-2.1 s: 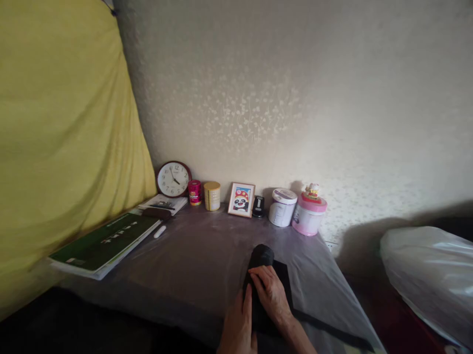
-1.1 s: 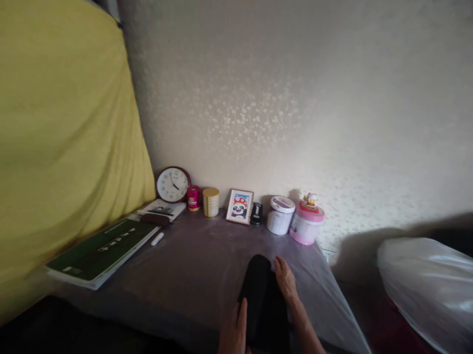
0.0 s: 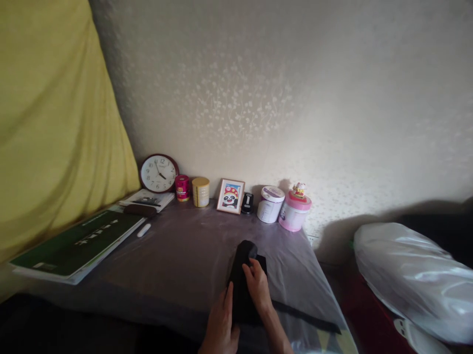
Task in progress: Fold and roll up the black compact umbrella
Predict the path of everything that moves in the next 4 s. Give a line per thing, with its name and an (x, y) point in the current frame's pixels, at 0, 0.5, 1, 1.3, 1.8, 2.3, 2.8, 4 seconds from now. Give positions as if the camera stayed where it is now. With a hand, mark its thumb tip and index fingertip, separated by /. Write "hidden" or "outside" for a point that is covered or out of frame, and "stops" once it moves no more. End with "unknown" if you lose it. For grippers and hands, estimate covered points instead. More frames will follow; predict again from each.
left hand: (228, 330)/(231, 285) (225, 325)/(227, 283) (224, 325)/(223, 279) (222, 325)/(228, 285) (222, 326)/(228, 286) (224, 325)/(227, 283) (225, 321)/(227, 282) (226, 318)/(225, 286)
right hand: (246, 263)/(246, 260) (237, 267)/(231, 274) (234, 279)/(225, 281) (231, 284)/(229, 276) (235, 264)/(227, 265) (249, 243)/(245, 240) (263, 272)/(262, 269) (234, 296)/(229, 297)

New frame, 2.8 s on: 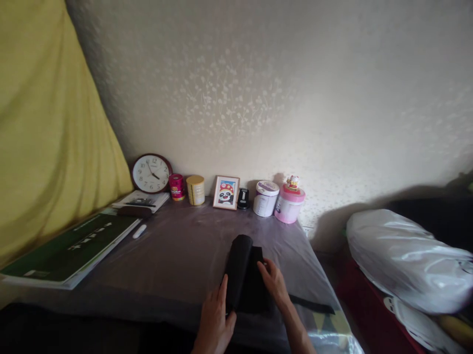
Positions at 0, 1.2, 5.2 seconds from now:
right hand: (261, 263)/(260, 260) (233, 287)/(228, 289) (239, 255)/(253, 245)

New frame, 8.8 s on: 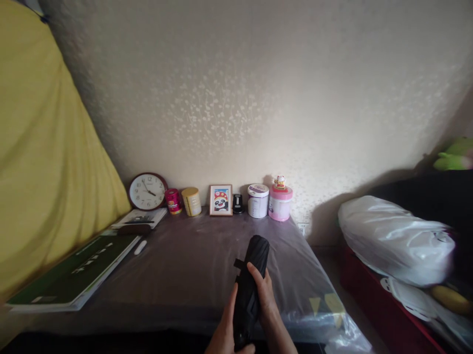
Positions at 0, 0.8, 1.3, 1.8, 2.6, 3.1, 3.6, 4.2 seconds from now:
black compact umbrella: (249, 285) (242, 280) (241, 277) (241, 280) (238, 285) (241, 282) (232, 281) (230, 277)
left hand: (246, 346)/(235, 284) (234, 312)/(235, 279) (232, 307)/(239, 279) (232, 314)/(235, 285) (223, 331)/(226, 284) (219, 332)/(230, 287) (217, 309)/(209, 285) (203, 311)/(207, 272)
right hand: (251, 263)/(250, 260) (245, 271)/(244, 263) (248, 279)/(243, 286) (237, 273)/(233, 272) (240, 275)/(230, 267) (260, 274)/(254, 269) (284, 276)/(280, 273) (285, 279)/(279, 276)

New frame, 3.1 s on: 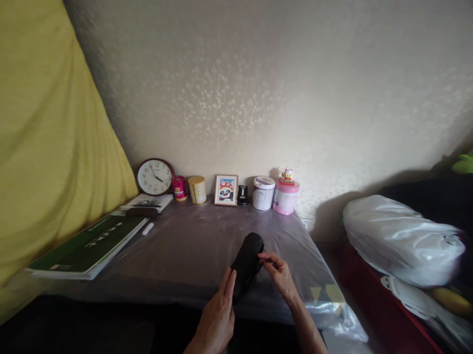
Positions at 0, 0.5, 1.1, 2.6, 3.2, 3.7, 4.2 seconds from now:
black compact umbrella: (245, 267) (236, 267) (234, 262) (245, 260) (260, 267) stops
left hand: (222, 311)/(234, 271) (220, 290)/(213, 268) (207, 291)/(212, 256) (240, 295)/(236, 292) (233, 301)/(240, 268) (237, 307)/(241, 266) (243, 321)/(249, 279)
right hand: (264, 262)/(259, 257) (288, 266)/(283, 263) (288, 269)/(281, 265) (267, 272)/(268, 271) (298, 262)/(295, 263) (267, 243)/(267, 244) (252, 244)/(252, 239)

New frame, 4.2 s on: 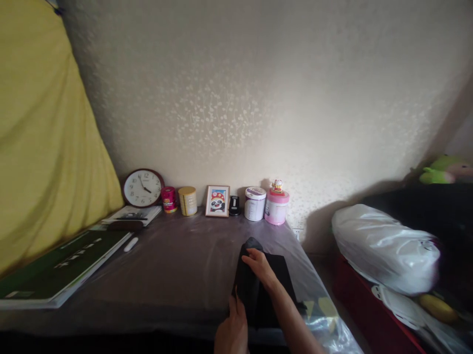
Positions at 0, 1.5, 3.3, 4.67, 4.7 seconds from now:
left hand: (233, 344)/(240, 295) (235, 337)/(240, 289) (235, 336)/(240, 291) (234, 330)/(244, 293) (234, 331)/(244, 293)
right hand: (243, 256)/(242, 251) (255, 243)/(252, 241) (242, 267)/(242, 262) (239, 267)/(233, 271) (239, 265)/(233, 269)

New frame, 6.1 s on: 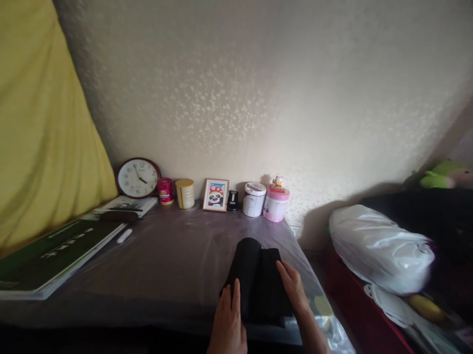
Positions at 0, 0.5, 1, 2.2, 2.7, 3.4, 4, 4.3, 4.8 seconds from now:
left hand: (232, 326)/(236, 282) (230, 327)/(235, 283) (232, 323)/(231, 292) (232, 318)/(228, 290) (232, 317)/(227, 292) (234, 322)/(238, 286) (229, 324)/(235, 279) stops
right hand: (276, 261)/(273, 270) (251, 246)/(249, 248) (237, 254)/(235, 255) (230, 281)/(222, 273) (225, 283)/(218, 277) (227, 263)/(225, 269) (255, 240)/(251, 238) unknown

